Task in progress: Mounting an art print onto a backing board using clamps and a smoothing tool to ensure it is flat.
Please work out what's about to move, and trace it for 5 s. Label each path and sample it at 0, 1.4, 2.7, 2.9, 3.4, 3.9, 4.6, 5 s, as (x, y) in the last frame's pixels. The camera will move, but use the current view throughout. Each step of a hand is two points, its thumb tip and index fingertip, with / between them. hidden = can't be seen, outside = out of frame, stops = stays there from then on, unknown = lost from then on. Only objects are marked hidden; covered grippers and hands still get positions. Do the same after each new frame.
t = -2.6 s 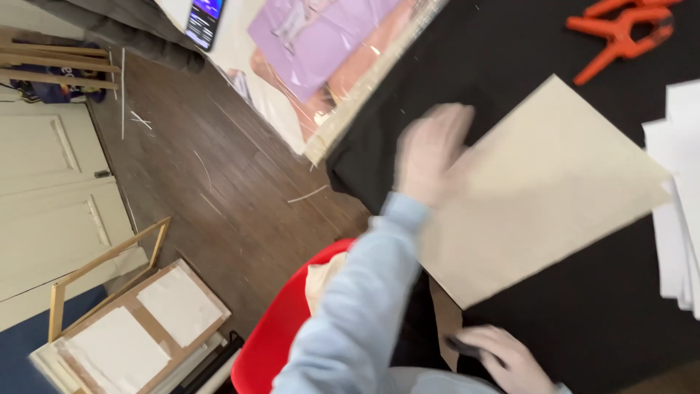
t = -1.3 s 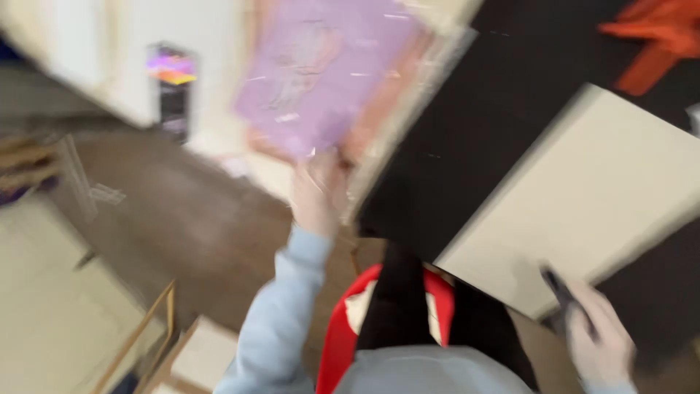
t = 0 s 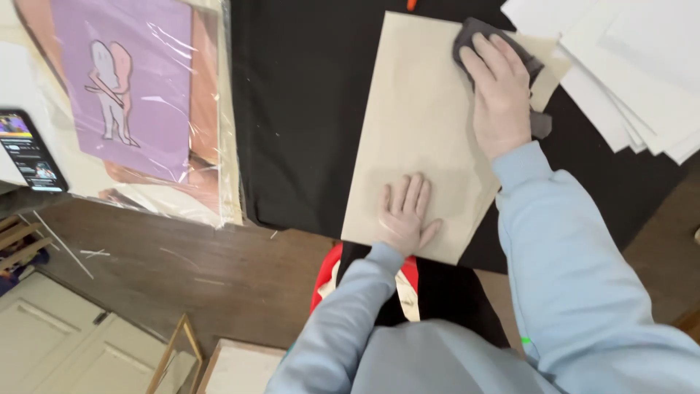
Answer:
beige paper sheets: (443, 142) (443, 142) (443, 142) (443, 142) (443, 142) (443, 142) (300, 144) (292, 138)
dark gray cloth: (501, 68) (453, 100) (466, 240) (535, 132) (488, 275) (602, 220) (625, 226) (625, 226)
left hand: (440, 222)/(425, 182) (503, 130)/(487, 70) (471, 146)/(488, 93) (467, 140)/(486, 90) (474, 141)/(493, 90) (389, 172)/(342, 146) (219, 166)/(210, 149) (256, 156)/(233, 138)
right hand: (474, 102)/(460, 72) (406, 130)/(397, 98) (453, 266)/(441, 261) (509, 153)/(494, 138) (472, 295)/(463, 290) (567, 227)/(585, 208) (547, 243)/(550, 226) (521, 237)/(525, 214)

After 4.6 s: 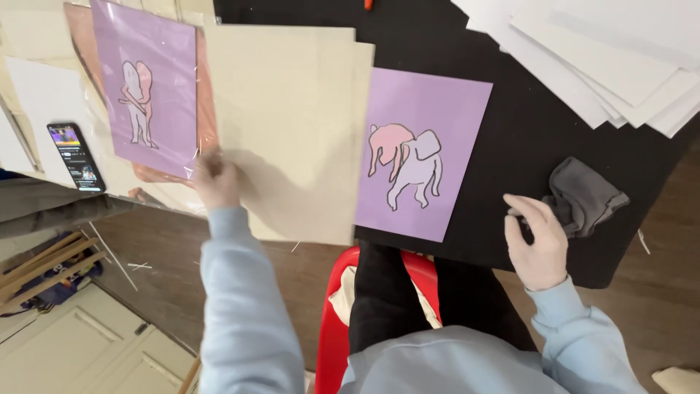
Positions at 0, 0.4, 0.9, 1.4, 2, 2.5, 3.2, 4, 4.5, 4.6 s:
beige paper sheets: (284, 137) (272, 126) (297, 206) stops
purple art print of two slouching figures: (413, 155) (413, 155) (416, 151) (417, 155) (403, 143) (382, 154) (497, 145) outside outside outside
left hand: (226, 162)/(219, 148) (251, 150)/(230, 132) (361, 175)/(343, 155) (358, 172)/(352, 157) (327, 173)/(335, 156) (316, 199)/(336, 169) (390, 216)/(409, 185) outside outside outside
right hand: (510, 216)/(508, 197) (490, 215)/(492, 192) (463, 198)/(470, 173) (464, 191)/(468, 169) (469, 172)/(468, 144) (469, 172)/(467, 139) (522, 206)/(585, 145) outside outside outside

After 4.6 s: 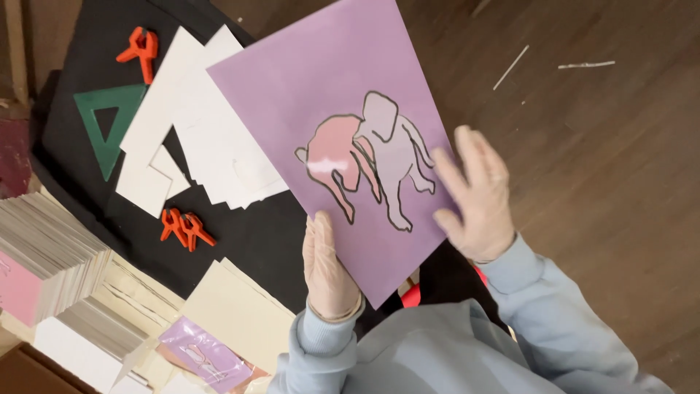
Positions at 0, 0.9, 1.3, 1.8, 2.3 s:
purple art print of two slouching figures: (350, 151) (358, 147) (338, 157) (313, 174) (233, 205)
left hand: (321, 215)/(335, 179) (323, 209)/(341, 181) (308, 220)/(321, 194) (249, 232)/(279, 201) (208, 286)/(223, 253)
right hand: (436, 204)/(442, 149) (474, 172)/(486, 131) (462, 173)/(465, 138) (548, 158)/(543, 165) (551, 90)/(552, 92)

